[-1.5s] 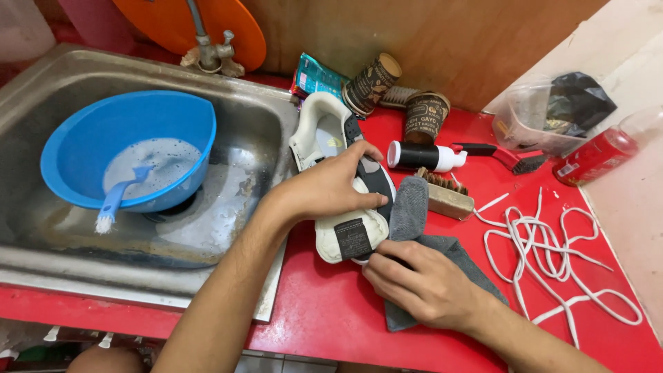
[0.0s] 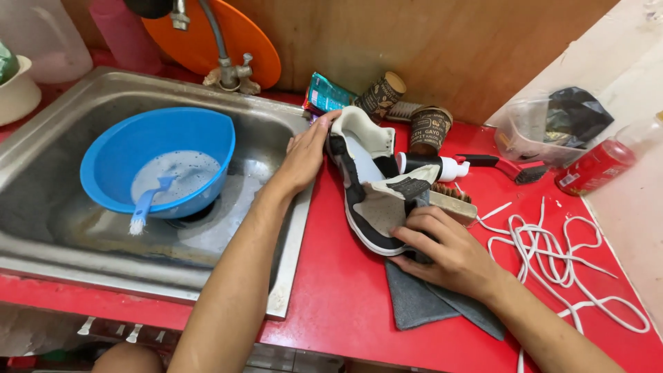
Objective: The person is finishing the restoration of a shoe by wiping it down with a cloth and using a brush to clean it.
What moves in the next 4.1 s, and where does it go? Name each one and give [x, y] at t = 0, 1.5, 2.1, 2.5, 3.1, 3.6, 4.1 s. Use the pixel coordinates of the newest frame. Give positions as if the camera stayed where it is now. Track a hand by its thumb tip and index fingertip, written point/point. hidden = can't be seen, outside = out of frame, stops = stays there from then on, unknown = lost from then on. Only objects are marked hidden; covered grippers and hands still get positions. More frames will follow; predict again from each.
gray and black Nike sneaker: [373, 184] [396, 180] [373, 124] [364, 127] [363, 124] [371, 118] [372, 119]
dark gray cloth: [433, 290] [425, 279] [437, 270] stops
left hand: [325, 119]/[341, 110] [329, 118]/[335, 119] [295, 85]/[291, 88] [308, 88]/[289, 80] [318, 97]/[284, 90] [363, 133]/[285, 65] [354, 124]/[290, 72]
right hand: [393, 250]/[392, 231] [415, 244]/[424, 220] [441, 188]/[453, 153] [424, 200]/[435, 165] [422, 201]/[432, 170] stops

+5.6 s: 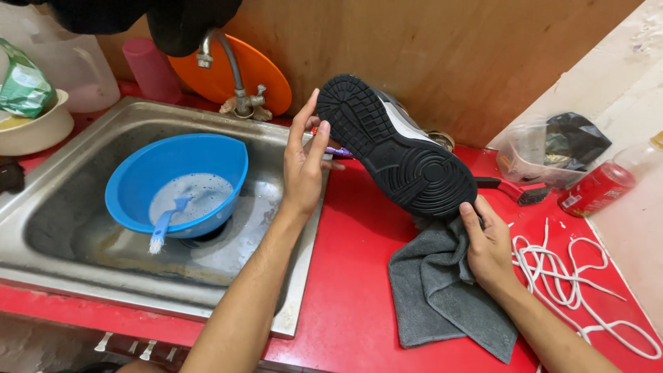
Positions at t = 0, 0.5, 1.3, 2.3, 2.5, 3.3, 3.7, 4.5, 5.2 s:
gray and black Nike sneaker: [396, 147] [393, 147] [388, 142] [393, 163] [388, 164] [360, 130] [360, 133] [359, 135] [366, 143]
dark gray cloth: [445, 289] [445, 289] [445, 289] [443, 295] [444, 295] [383, 241] [381, 256] [388, 252] [398, 261]
left hand: [324, 124]/[315, 94] [321, 123]/[314, 94] [352, 136]/[306, 103] [372, 151]/[323, 98] [355, 143]/[324, 101] [352, 137]/[303, 99] [345, 133]/[295, 99] stops
right hand: [464, 202]/[452, 190] [459, 205]/[448, 189] [447, 216]/[459, 186] [425, 245]/[437, 248] [443, 224]/[450, 229] [390, 148]/[385, 134] [367, 179]/[363, 177] [386, 183]/[379, 183] [413, 218]/[411, 212]

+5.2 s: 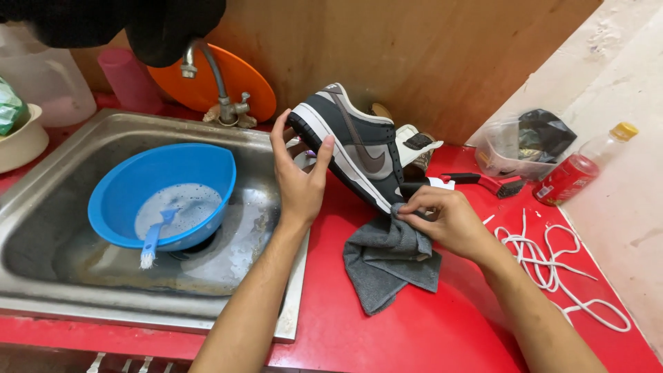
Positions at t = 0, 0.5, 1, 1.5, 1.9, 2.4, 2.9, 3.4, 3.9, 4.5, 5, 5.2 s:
gray and black Nike sneaker: [354, 147] [392, 150] [420, 165] [420, 167] [423, 172] [412, 171] [407, 168] [412, 168] [408, 169] [403, 162] [405, 168] [404, 174]
dark gray cloth: [390, 259] [389, 259] [401, 263] [406, 264] [406, 264] [400, 263] [398, 265] [402, 266] [402, 264] [401, 268] stops
left hand: [328, 138]/[285, 112] [390, 180]/[336, 120] [414, 205]/[394, 151] [410, 203]/[400, 154] [405, 207]/[413, 166] [393, 202]/[409, 168] [390, 201]/[401, 166] [392, 201]/[406, 166] [386, 201]/[404, 169] [386, 197]/[395, 162] [386, 204]/[401, 172] [385, 205]/[399, 172]
right hand: [402, 216]/[399, 211] [398, 203]/[395, 196] [430, 201]/[432, 197] [427, 199]/[435, 194] [437, 197]/[445, 190] [425, 199]/[428, 194] [419, 198]/[421, 194] [418, 202]/[422, 199] [418, 199]/[420, 197] [410, 201]/[409, 198] [414, 201]/[419, 197] [415, 203]/[418, 200]

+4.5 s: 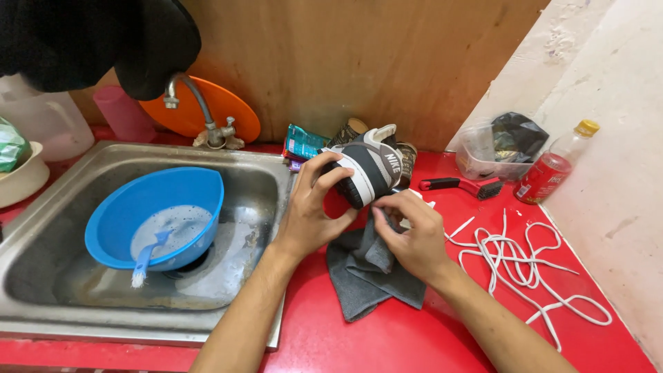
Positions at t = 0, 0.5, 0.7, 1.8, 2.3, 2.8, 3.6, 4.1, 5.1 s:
gray and black Nike sneaker: [365, 169] [370, 174] [371, 180] [325, 192] [335, 198] [342, 189] [342, 187] [346, 187] [347, 190]
dark gray cloth: [373, 269] [370, 270] [370, 273] hidden [364, 287] [373, 274] stops
left hand: [355, 203]/[354, 170] [358, 210]/[364, 179] [358, 211]/[363, 179] [351, 212]/[341, 199] [340, 235]/[323, 206] [351, 224]/[325, 197] [351, 223]/[326, 195] [353, 225]/[333, 196] [349, 225]/[334, 201]

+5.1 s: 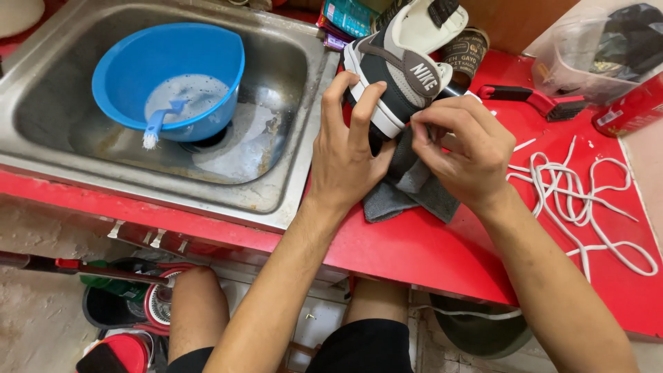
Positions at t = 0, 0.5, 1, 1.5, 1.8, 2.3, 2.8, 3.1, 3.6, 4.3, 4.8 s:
gray and black Nike sneaker: [399, 76] [383, 69] [387, 72] [385, 76] [388, 75] [391, 72] [388, 73] [387, 79] [388, 73] [394, 74] [400, 72]
dark gray cloth: [407, 186] [393, 194] [397, 194] [396, 197] [404, 196] [405, 201] [398, 201] [396, 200] [400, 203] [406, 203] [398, 206]
left hand: [388, 125]/[380, 85] [378, 132]/[367, 76] [381, 131]/[369, 78] [372, 135]/[361, 80] [374, 135]/[360, 76] [380, 130]/[363, 72] [371, 132]/[358, 75] [376, 133]/[360, 74] [380, 134]/[359, 68] [386, 138]/[364, 70] [376, 141]/[365, 68]
right hand: [416, 114]/[421, 118] [387, 140]/[381, 146] [399, 128]/[398, 134] [374, 151]/[366, 156] [381, 147]/[371, 150] [403, 132]/[400, 131] [378, 148]/[376, 144] [381, 143]/[380, 136] [388, 142]/[388, 140] [404, 135]/[408, 135] [375, 158]/[380, 159]

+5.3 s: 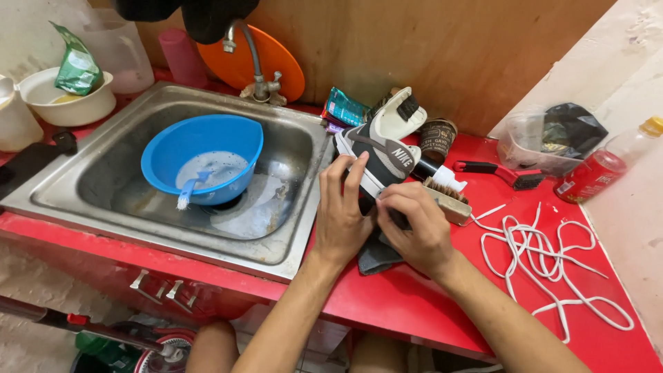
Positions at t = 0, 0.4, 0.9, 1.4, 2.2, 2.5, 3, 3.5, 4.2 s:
gray and black Nike sneaker: [377, 153] [374, 153] [375, 157] [379, 157] [392, 148] [403, 145] [385, 146] [382, 138] [369, 150]
dark gray cloth: [380, 252] [377, 255] [378, 256] [378, 254] [382, 250] [393, 253] [382, 255] [399, 249] [399, 249]
left hand: [372, 197]/[364, 152] [366, 192]/[365, 155] [366, 197]/[365, 155] [364, 198]/[356, 154] [366, 201]/[371, 152] [370, 200]/[394, 166] [372, 191]/[359, 152] [394, 201]/[353, 145] [389, 185]/[327, 146]
right hand: [376, 199]/[379, 200] [364, 209]/[363, 209] [370, 203]/[369, 202] [368, 212]/[361, 215] [387, 192]/[385, 192] [404, 177]/[405, 177] [365, 213]/[358, 216] [392, 180]/[404, 169] [405, 183]/[426, 178]

